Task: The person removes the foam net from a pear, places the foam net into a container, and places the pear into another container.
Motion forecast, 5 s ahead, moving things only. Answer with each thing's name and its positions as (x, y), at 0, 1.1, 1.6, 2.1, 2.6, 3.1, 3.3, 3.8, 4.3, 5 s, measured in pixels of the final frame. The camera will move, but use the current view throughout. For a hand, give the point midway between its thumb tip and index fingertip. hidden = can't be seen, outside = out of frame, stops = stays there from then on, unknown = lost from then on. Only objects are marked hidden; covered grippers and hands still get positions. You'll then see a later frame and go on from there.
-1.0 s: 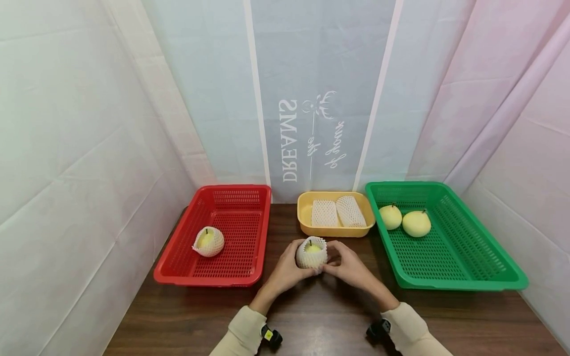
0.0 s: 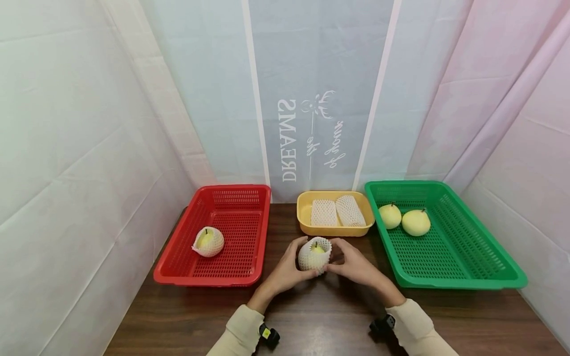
right hand: (329, 258) (323, 248) (318, 253) (318, 258) stops

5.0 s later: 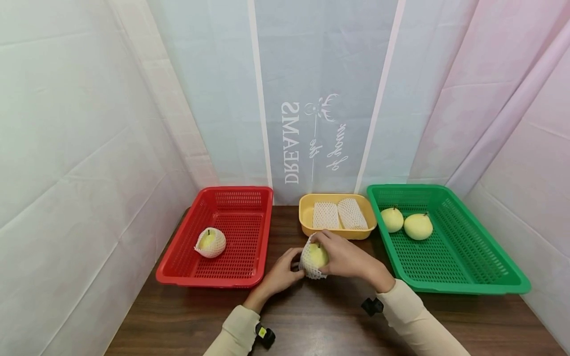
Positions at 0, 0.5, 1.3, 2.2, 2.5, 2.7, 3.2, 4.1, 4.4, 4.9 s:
yellow pear: (315, 257) (317, 253) (318, 248) (320, 245) (321, 243) (323, 242) (325, 239) (330, 231) (332, 229) (336, 226)
white foam net: (310, 262) (309, 260) (310, 259) (311, 260) (312, 259) (313, 259) (313, 257) (314, 253) (312, 251) (307, 246)
left hand: (312, 263) (310, 265) (312, 265) (312, 265) (312, 265) (312, 266) (312, 265) (309, 263) (308, 260) (303, 255)
right hand: (320, 260) (319, 257) (319, 251) (321, 247) (323, 245) (325, 243) (327, 239) (334, 231) (335, 228) (339, 226)

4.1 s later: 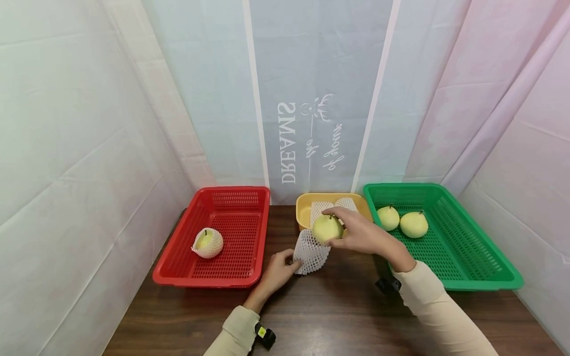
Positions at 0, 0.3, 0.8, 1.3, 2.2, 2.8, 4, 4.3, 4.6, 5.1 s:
yellow pear: (327, 230) (329, 228) (332, 225) (337, 223) (346, 220) (352, 217) (365, 212) (368, 211) (373, 210) (380, 211)
white foam net: (311, 252) (309, 250) (304, 245) (301, 241) (306, 234) (314, 226) (321, 213) (323, 211) (327, 208) (330, 206)
left hand: (306, 262) (305, 260) (300, 255) (298, 251) (304, 246) (311, 238) (319, 225) (321, 222) (324, 220) (326, 220)
right hand: (330, 230) (331, 227) (336, 225) (340, 223) (348, 219) (355, 215) (368, 211) (372, 209) (376, 208) (383, 208)

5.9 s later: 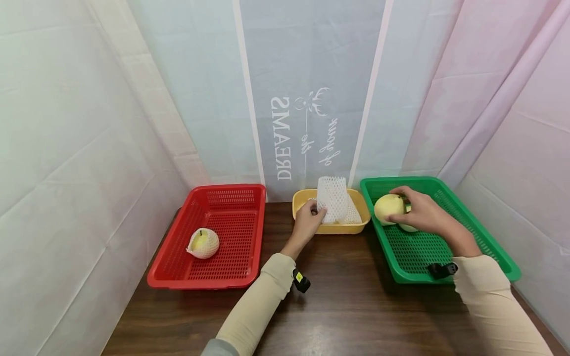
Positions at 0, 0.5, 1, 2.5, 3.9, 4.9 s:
yellow pear: (389, 210) (395, 214) (394, 216) (393, 229) (395, 235) (395, 236)
white foam net: (332, 200) (335, 199) (337, 199) (340, 203) (340, 207) (340, 209)
left hand: (330, 209) (333, 208) (335, 208) (334, 213) (341, 218) (349, 218)
right hand: (394, 206) (400, 212) (399, 213) (396, 227) (398, 235) (398, 236)

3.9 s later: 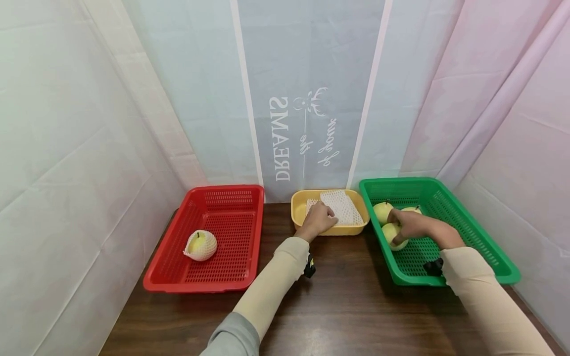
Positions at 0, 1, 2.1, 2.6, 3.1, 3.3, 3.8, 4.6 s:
right hand: (397, 236) (398, 237) (396, 227) (393, 221) (389, 217) (388, 216) (383, 214) (367, 218)

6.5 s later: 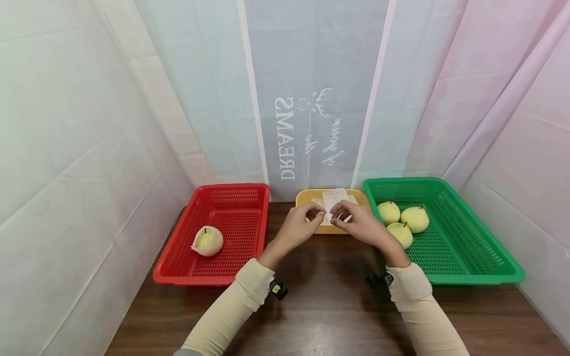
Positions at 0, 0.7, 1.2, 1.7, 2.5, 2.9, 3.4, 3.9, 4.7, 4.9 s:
left hand: (329, 215) (314, 210) (301, 208) (292, 206) (278, 202) (268, 200) (252, 202) (239, 205) (230, 216) (228, 220)
right hand: (337, 219) (317, 221) (303, 222) (289, 227) (277, 229) (274, 229) (272, 228) stops

